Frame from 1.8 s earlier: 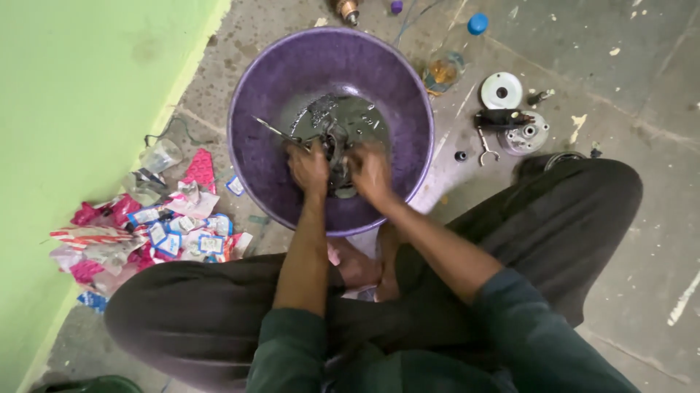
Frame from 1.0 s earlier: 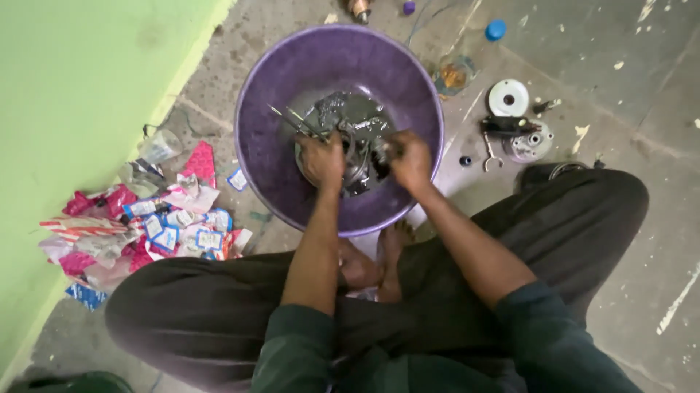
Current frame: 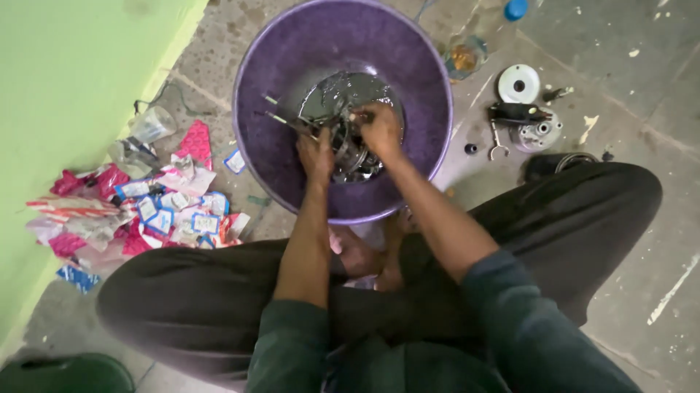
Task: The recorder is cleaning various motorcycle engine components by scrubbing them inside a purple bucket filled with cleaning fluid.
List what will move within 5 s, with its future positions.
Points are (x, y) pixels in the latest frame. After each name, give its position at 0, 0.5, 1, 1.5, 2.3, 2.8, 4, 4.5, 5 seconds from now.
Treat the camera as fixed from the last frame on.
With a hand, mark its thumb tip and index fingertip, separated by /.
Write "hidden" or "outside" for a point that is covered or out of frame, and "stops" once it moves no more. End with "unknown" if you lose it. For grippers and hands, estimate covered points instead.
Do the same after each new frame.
small dirty scrubbing rag: (359, 118) (359, 122) (386, 130) (372, 128) (358, 137) (366, 131) (359, 137) (367, 132) (360, 135)
left hand: (325, 130)/(311, 130) (322, 132)/(306, 122) (304, 131)/(301, 118) (315, 128)/(315, 118) (320, 130)/(312, 117) (328, 131)/(316, 120) (323, 134)/(314, 123) stops
right hand: (354, 117)/(355, 109) (354, 124)/(358, 115) (379, 128)/(382, 119) (368, 130)/(373, 119) (357, 144)/(356, 131) (362, 137)/(363, 125) (371, 145)/(368, 141) (361, 137)/(365, 126) (368, 143)/(372, 138)

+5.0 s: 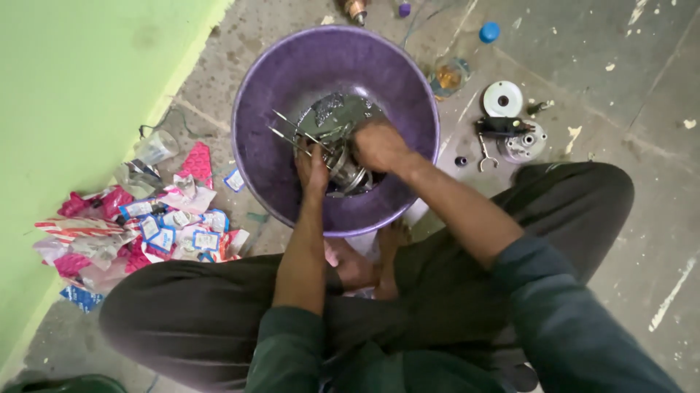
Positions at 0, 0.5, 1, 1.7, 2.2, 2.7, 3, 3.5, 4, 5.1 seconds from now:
metal engine crankcase with long studs: (343, 159) (339, 158) (347, 159) (345, 155) (348, 150) (348, 150) (349, 153) (351, 154) (358, 155) (357, 152)
small dirty scrubbing rag: (354, 143) (356, 149) (364, 127) (361, 130) (370, 131) (365, 140) (364, 141) (370, 135) (376, 144) (374, 137)
left hand: (318, 144)/(307, 132) (314, 142)/(301, 132) (316, 144)/(307, 135) (316, 144)/(304, 133) (327, 141)/(311, 125) (329, 137)/(313, 129) (333, 135)/(308, 125) (334, 134)/(313, 127) (345, 135)/(317, 129) (350, 125)/(316, 120)
right hand: (363, 151)/(366, 146) (358, 152)/(350, 146) (361, 129)/(369, 123) (372, 141)/(373, 132) (375, 131)/(372, 124) (370, 151)/(360, 140) (372, 151)/(371, 134) (376, 147)/(370, 143) (380, 153)/(377, 147) (381, 143)/(382, 139)

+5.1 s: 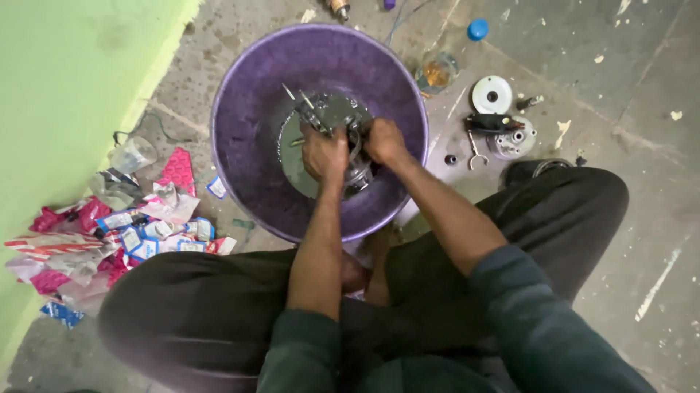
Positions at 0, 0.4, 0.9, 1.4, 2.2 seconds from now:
metal engine crankcase with long studs: (350, 151) (351, 150) (354, 151) (356, 151) (335, 160)
left hand: (341, 124)/(307, 120) (350, 128)/(321, 128) (344, 128)/(314, 122) (349, 130)/(314, 121) (308, 144)/(299, 126)
right hand: (373, 141)/(374, 137) (374, 141)/(375, 117) (378, 146)/(371, 132) (373, 125)/(371, 117) (367, 152)/(369, 134)

